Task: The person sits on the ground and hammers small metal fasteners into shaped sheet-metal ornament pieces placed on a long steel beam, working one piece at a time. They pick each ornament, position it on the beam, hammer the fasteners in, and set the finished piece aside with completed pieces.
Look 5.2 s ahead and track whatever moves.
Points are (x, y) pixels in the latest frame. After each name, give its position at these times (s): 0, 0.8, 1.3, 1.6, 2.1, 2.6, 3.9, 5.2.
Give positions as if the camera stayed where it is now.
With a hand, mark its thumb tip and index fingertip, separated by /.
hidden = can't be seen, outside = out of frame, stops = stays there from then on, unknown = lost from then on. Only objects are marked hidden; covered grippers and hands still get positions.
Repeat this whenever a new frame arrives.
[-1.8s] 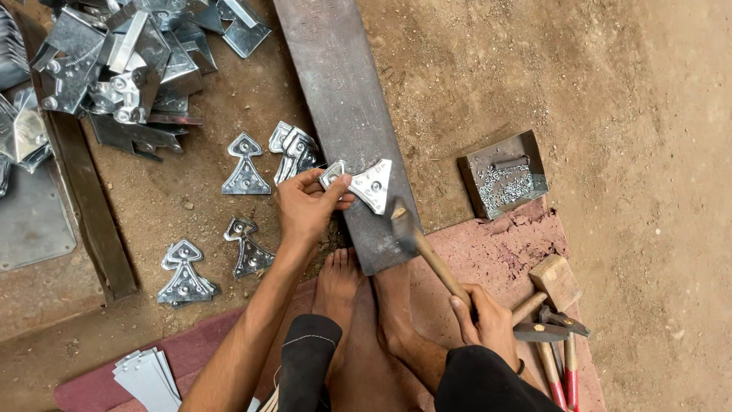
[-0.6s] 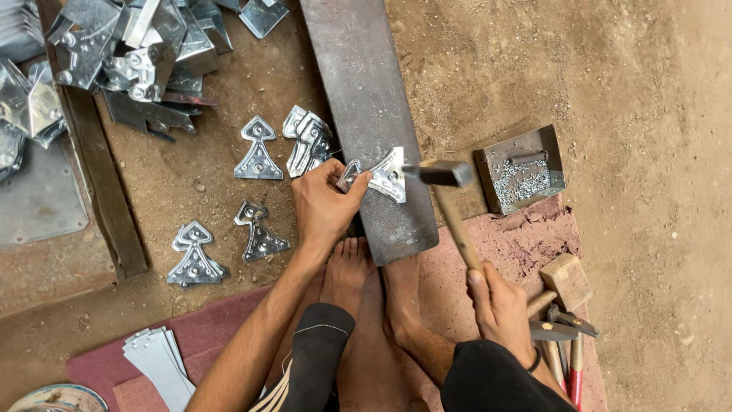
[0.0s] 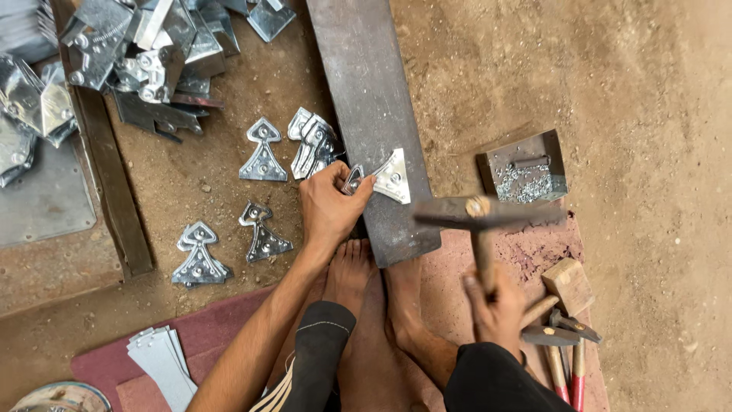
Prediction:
wooden-handled cross-peen hammer: (483, 235) (437, 239) (423, 235) (421, 236) (416, 244) stops
embossed sheet-metal ornament: (381, 179) (257, 164) (262, 160) stops
embossed sheet-metal ornament: (263, 235) (263, 235) (263, 235) (261, 231) (281, 215) (384, 173) (366, 165) (343, 165)
left hand: (370, 178)/(351, 192) (257, 152)/(252, 142) (259, 194)/(252, 167) (277, 259)/(279, 233) (294, 225)/(281, 197) (403, 202)/(397, 176) (353, 206)/(370, 186) (339, 176)/(334, 173)
right hand: (470, 277)/(477, 277) (449, 291)/(439, 310) (438, 288)/(433, 304) (434, 292)/(429, 305) (428, 241)/(428, 230) (413, 185)/(402, 177) (496, 190)/(491, 187) (401, 184)/(404, 174)

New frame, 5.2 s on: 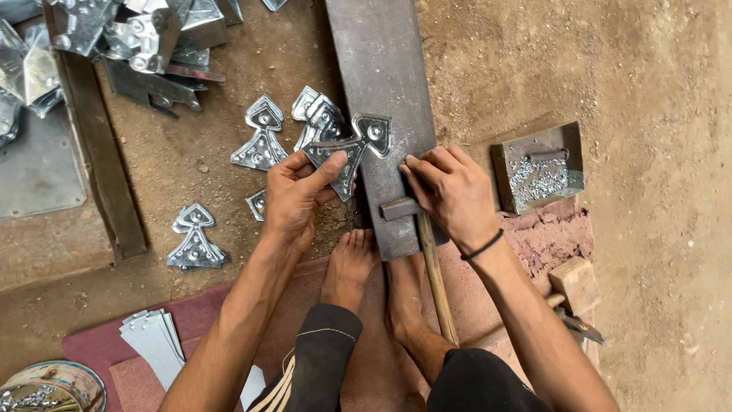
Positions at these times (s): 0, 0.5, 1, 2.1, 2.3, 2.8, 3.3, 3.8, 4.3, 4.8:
wooden-handled cross-peen hammer: (428, 243) (435, 237) (461, 213) (441, 224) (433, 234) (433, 234) (433, 234) (433, 234) (462, 234) (433, 211)
embossed sheet-metal ornament: (347, 150) (377, 174) (376, 174) (378, 174) (350, 159) (369, 160) (360, 166) (371, 164) stops
left hand: (342, 162)/(337, 158) (367, 175)/(359, 172) (368, 173)/(358, 171) (366, 170)/(351, 168) (347, 172)/(336, 156) (361, 179)/(353, 155) (342, 158)/(343, 157) (351, 159)/(349, 155) (364, 162)/(356, 163) (360, 164)/(350, 167)
right hand: (409, 174)/(414, 162) (461, 289)/(470, 279) (486, 276)/(471, 283) (458, 278)/(450, 295) (495, 226)/(487, 226) (516, 186)/(524, 184) (493, 169)/(496, 165) (431, 214)/(438, 201) (474, 277)/(467, 279) (467, 268)/(461, 275)

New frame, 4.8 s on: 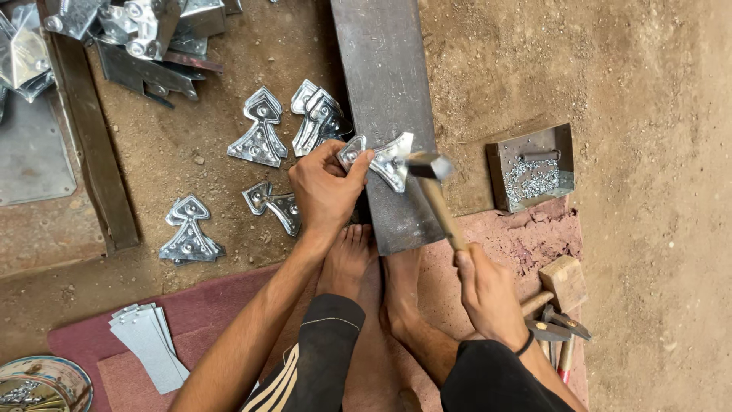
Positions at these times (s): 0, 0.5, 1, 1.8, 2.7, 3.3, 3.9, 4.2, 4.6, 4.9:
wooden-handled cross-peen hammer: (438, 203) (643, 320) (428, 222) (426, 233) (426, 233) (426, 233) (459, 220) (491, 221) (472, 232) (651, 368)
embossed sheet-metal ornament: (381, 159) (381, 160) (322, 126) (260, 139) stops
embossed sheet-metal ornament: (277, 205) (277, 205) (277, 205) (278, 204) (364, 164) (368, 162) (374, 167) stops
left hand: (368, 154)/(357, 157) (369, 151)/(355, 158) (303, 128)/(300, 114) (289, 208)/(234, 187) (363, 161)/(355, 146) (360, 158)/(348, 149) (367, 159)/(348, 163) (367, 160)/(344, 166) (367, 163)/(341, 173) (366, 163)/(341, 174)
right hand: (470, 259)/(464, 267) (564, 315)/(544, 289) (444, 272)/(438, 285) (511, 186)/(525, 180) (537, 176)/(540, 169) (410, 210)/(431, 188) (475, 268)/(461, 277) (491, 269)/(472, 272) (475, 267)/(474, 263) (540, 306)/(525, 285)

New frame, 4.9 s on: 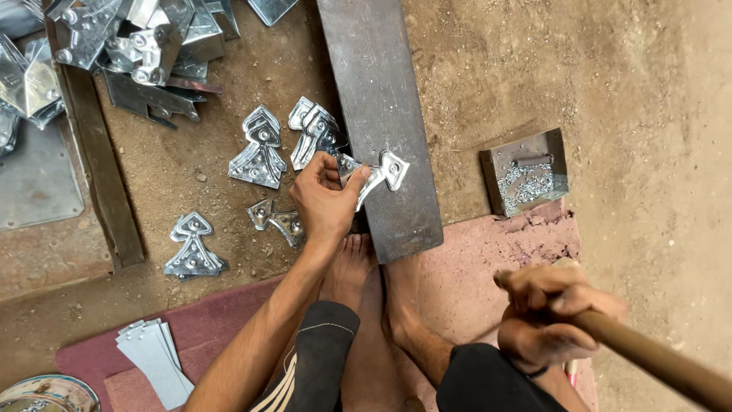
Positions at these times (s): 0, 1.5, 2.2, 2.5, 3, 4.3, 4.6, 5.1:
wooden-handled cross-peen hammer: (652, 357) (432, 234) (439, 246) (431, 209) (449, 225) (415, 231) stops
embossed sheet-metal ornament: (372, 175) (332, 155) (372, 173) (373, 173) (368, 174) (260, 164) (264, 172) (264, 172)
embossed sheet-metal ornament: (280, 221) (280, 221) (280, 221) (280, 221) (280, 221) (280, 221) (278, 227) (290, 201)
left hand: (363, 170)/(339, 181) (313, 153)/(312, 149) (361, 168)/(354, 166) (360, 168)/(351, 170) (358, 168)/(348, 173) (259, 162)/(232, 134) (292, 228)/(243, 215) (292, 210)/(282, 202)
right hand: (539, 301)/(523, 282) (403, 182)/(401, 165) (455, 292)/(458, 287) (459, 274)/(458, 275) (457, 271)/(461, 269) (450, 254)/(445, 256) (493, 200)/(505, 195) (520, 185)/(519, 176)

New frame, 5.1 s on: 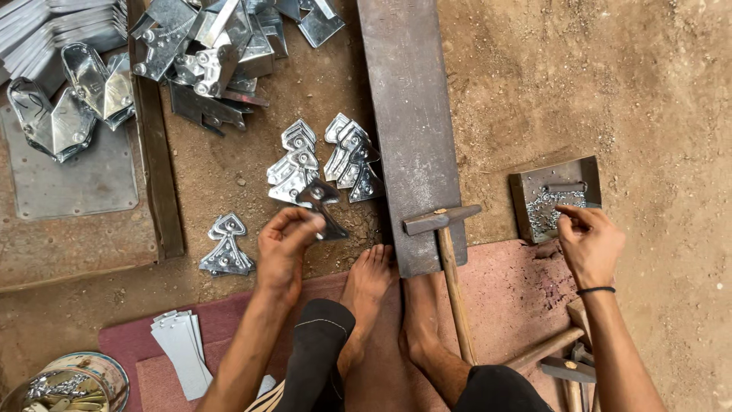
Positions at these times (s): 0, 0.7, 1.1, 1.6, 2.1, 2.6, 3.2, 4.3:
wooden-handled cross-peen hammer: (447, 253) (447, 253) (453, 248) (471, 234) (462, 229) (449, 219) (514, 269) (430, 252)
embossed sheet-metal ornament: (319, 212) (390, 184) (390, 190) (388, 181) (394, 184) (398, 184) (399, 189) (397, 201)
left hand: (320, 222)/(310, 213) (375, 191)/(375, 186) (379, 194)/(372, 198) (377, 183)/(376, 184) (383, 186)/(380, 187) (389, 184)/(379, 196) (384, 189)/(371, 205) (376, 164)/(373, 160)
right hand: (561, 212)/(560, 203) (438, 240)/(451, 217) (477, 311)/(483, 306) (499, 299)/(479, 310) (493, 294)/(480, 304) (490, 295)/(482, 301) (487, 305)/(487, 303) (550, 229)/(558, 229)

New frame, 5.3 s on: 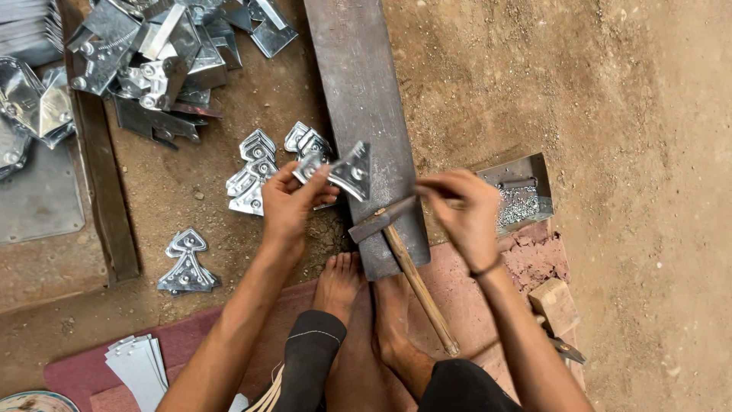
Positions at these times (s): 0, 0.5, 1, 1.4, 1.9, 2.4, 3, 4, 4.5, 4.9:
wooden-handled cross-peen hammer: (399, 250) (399, 250) (432, 250) (454, 247) (486, 252) (407, 231) (402, 250) (404, 267) stops
embossed sheet-metal ornament: (340, 173) (348, 175) (353, 181) (354, 184) (355, 184) (348, 184) (238, 196) (256, 210) hidden hidden
left hand: (323, 171)/(322, 168) (333, 173)/(331, 169) (343, 175)/(335, 180) (342, 181)/(325, 193) (345, 186)/(323, 203) (340, 182)/(326, 191) (244, 199)/(234, 174) (355, 260)/(326, 230) (350, 198)/(329, 178) unknown
right hand: (426, 191)/(425, 182) (390, 228)/(401, 206) (448, 296)/(440, 299) (454, 285)/(444, 287) (450, 279)/(449, 282) (429, 284)/(425, 290) (424, 295)/(416, 320) (481, 202)/(496, 196) (493, 215)/(497, 213) (491, 212)/(494, 208)

